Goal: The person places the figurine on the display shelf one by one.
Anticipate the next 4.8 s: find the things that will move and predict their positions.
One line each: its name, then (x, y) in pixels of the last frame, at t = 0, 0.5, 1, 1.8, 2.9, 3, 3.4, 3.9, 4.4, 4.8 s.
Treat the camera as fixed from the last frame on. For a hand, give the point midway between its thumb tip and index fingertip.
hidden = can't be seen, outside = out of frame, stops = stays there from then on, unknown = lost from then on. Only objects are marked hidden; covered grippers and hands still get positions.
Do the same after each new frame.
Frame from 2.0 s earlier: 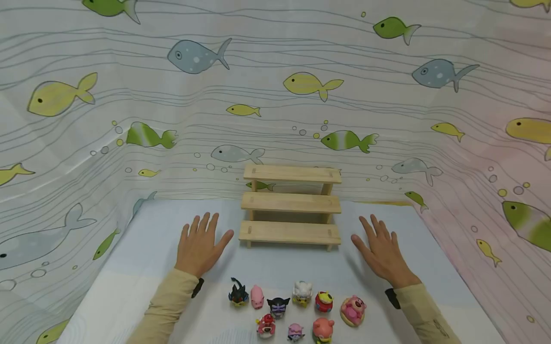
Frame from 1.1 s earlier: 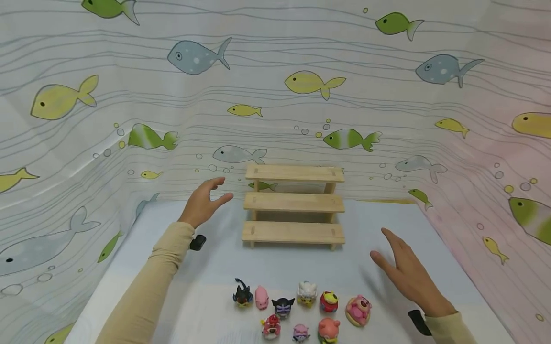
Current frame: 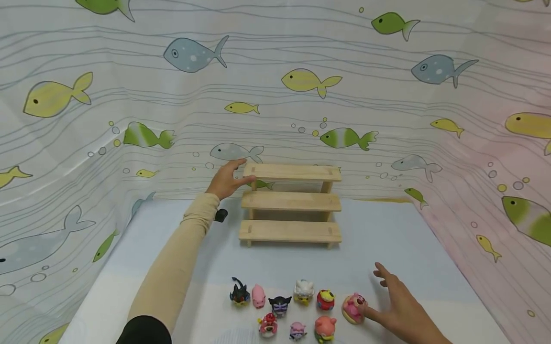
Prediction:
pink bear figurine on a tart base: (354, 308) (354, 308) (355, 307) (357, 304) (345, 260) (341, 253) (319, 228) (302, 205) (286, 183) (279, 171)
right hand: (362, 287) (350, 304) (349, 311) (349, 309) (339, 261) (335, 254) (315, 229) (297, 206) (280, 183) (273, 170)

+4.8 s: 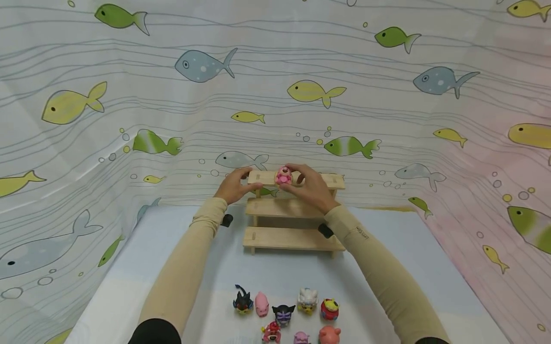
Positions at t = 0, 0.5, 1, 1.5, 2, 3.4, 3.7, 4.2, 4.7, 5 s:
pink bear figurine on a tart base: (283, 178) (277, 170) (270, 172) stops
right hand: (278, 176) (271, 168) (265, 170) (265, 171) (268, 169) (315, 244) (326, 264) (329, 292) (325, 307) (323, 311)

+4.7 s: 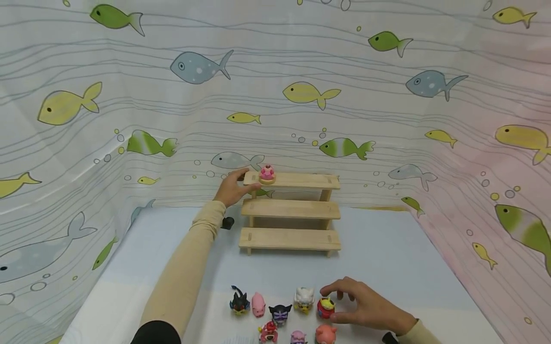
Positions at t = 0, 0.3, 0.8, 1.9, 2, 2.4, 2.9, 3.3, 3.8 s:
red figurine with yellow top: (325, 308) (325, 308) (325, 307) (328, 288) (328, 286) (326, 273) (321, 256) (314, 237) (306, 212)
right hand: (321, 305) (319, 310) (317, 311) (323, 293) (323, 289) (320, 276) (316, 259) (309, 242) (301, 214)

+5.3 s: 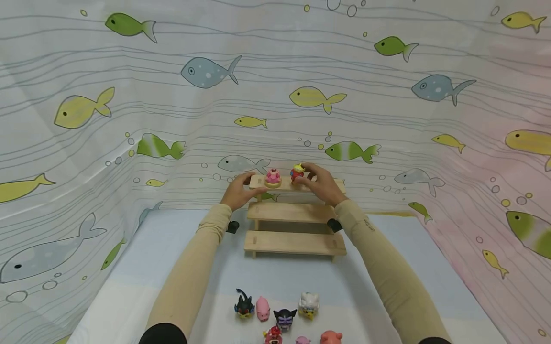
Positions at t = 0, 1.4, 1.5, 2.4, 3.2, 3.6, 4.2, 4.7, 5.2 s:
right hand: (293, 172) (299, 169) (302, 168) (322, 221) (317, 276) (310, 289) (305, 300) (304, 305) (303, 304)

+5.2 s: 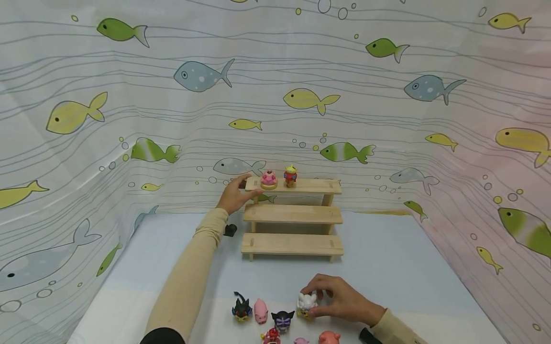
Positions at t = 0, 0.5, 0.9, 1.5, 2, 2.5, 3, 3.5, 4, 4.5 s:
yellow figurine with white hood: (307, 304) (308, 297) (312, 279) (317, 255) (319, 230) (317, 201) (317, 180) (311, 177) stops
right hand: (300, 306) (302, 297) (307, 277) (313, 254) (315, 229) (312, 199) (312, 177) (306, 172) (306, 172) (311, 171)

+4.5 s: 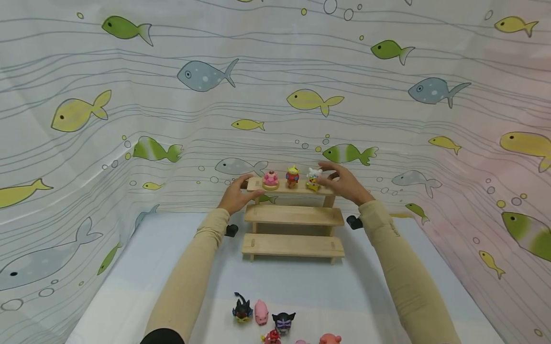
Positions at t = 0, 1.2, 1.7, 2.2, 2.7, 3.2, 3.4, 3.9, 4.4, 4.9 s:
figurine with salmon pink hood: (330, 339) (330, 339) (330, 339) (330, 339) (330, 339) (330, 339) (331, 338) (331, 337) (328, 319) (328, 288)
right hand: (313, 172) (317, 229) (326, 259) (326, 291) (328, 325) (327, 340) (327, 343) (326, 342) (323, 320) (323, 288)

